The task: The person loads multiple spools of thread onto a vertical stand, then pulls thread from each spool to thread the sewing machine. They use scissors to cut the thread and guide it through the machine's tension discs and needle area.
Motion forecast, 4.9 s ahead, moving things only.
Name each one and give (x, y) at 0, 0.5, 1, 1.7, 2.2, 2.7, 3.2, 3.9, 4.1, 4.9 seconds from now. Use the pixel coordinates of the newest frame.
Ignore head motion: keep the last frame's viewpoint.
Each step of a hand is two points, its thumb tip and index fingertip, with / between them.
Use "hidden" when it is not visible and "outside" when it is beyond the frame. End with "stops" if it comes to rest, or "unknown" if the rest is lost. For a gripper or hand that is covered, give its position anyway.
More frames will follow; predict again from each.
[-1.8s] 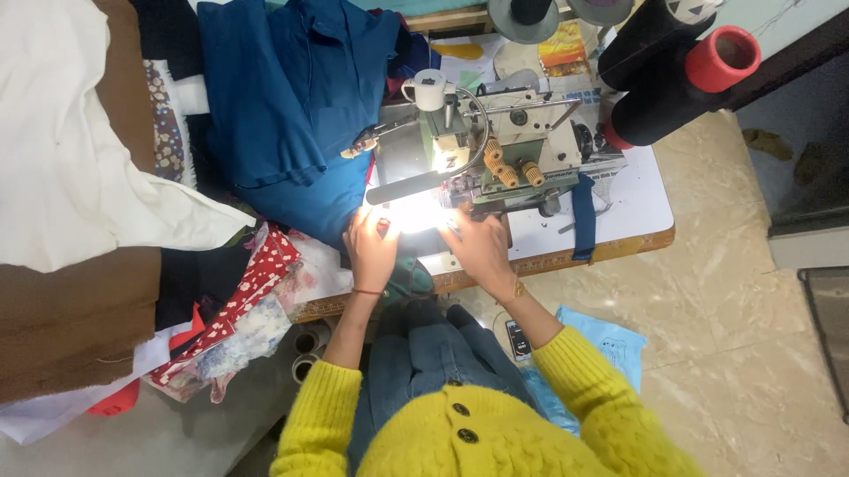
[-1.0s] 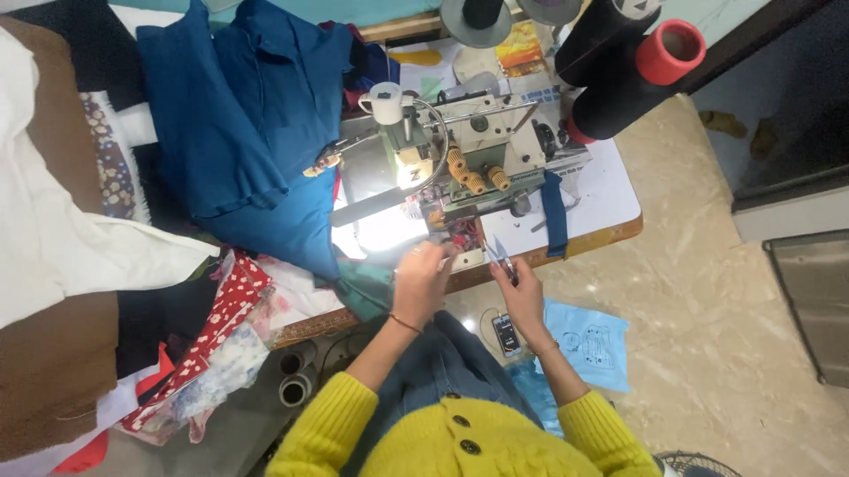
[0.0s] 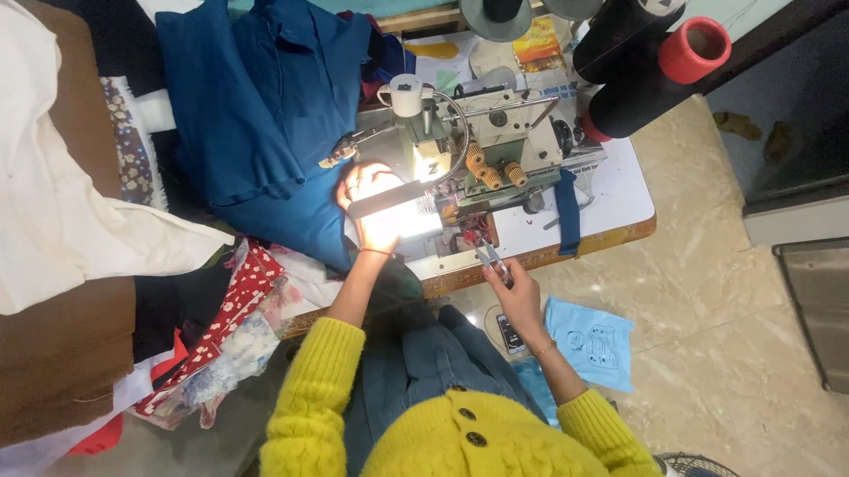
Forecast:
left hand: (425, 200)/(412, 181) (429, 199)/(414, 164) (415, 196)/(415, 181) (414, 208)/(419, 192) (403, 211)/(392, 189) (389, 212)/(378, 193) (407, 207)/(399, 185) (348, 191)/(355, 191) (302, 195)/(302, 204) (424, 188)/(411, 196)
right hand: (484, 269)/(494, 276) (478, 273)/(488, 277) (478, 273)/(487, 277) (475, 276)/(485, 276) stops

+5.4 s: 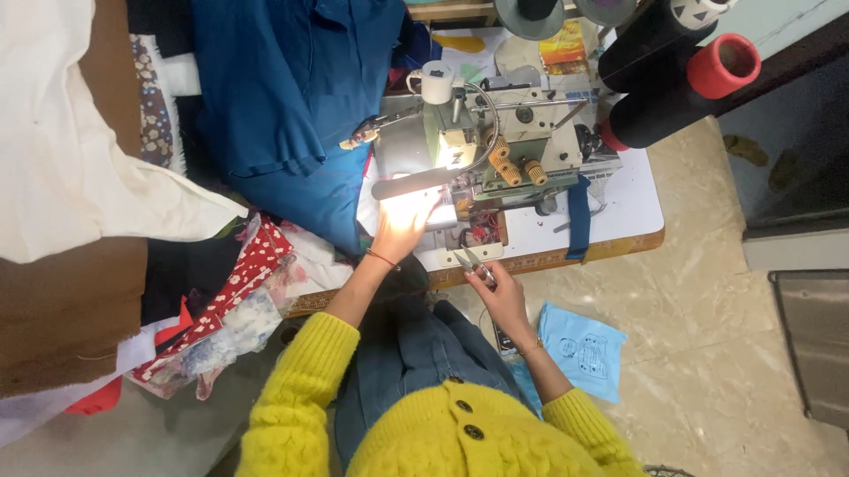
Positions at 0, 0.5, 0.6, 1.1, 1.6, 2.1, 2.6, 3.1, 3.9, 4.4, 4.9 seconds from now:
small metal thread snips: (476, 268) (487, 249) (489, 246) (476, 241) (439, 209) (449, 207) (446, 211) (444, 218) (473, 268) (473, 272) (485, 234)
left hand: (438, 203)/(437, 198) (417, 192)/(393, 171) (422, 190)/(404, 176) (420, 193)/(419, 195) (412, 202)/(413, 205) (429, 181)/(418, 195) (431, 190)/(427, 190) (432, 183)/(432, 174) (438, 210)/(444, 191) (422, 209)/(440, 187) (421, 206)/(437, 186)
right hand: (466, 277)/(475, 274) (470, 256)/(484, 267) (472, 248)/(482, 261) (471, 240)/(463, 241) (439, 191)/(445, 191) (456, 200)/(452, 202) (445, 206)/(445, 205) (443, 210)/(443, 212) (456, 261)/(461, 262) (455, 266)/(459, 266) (488, 230)/(486, 195)

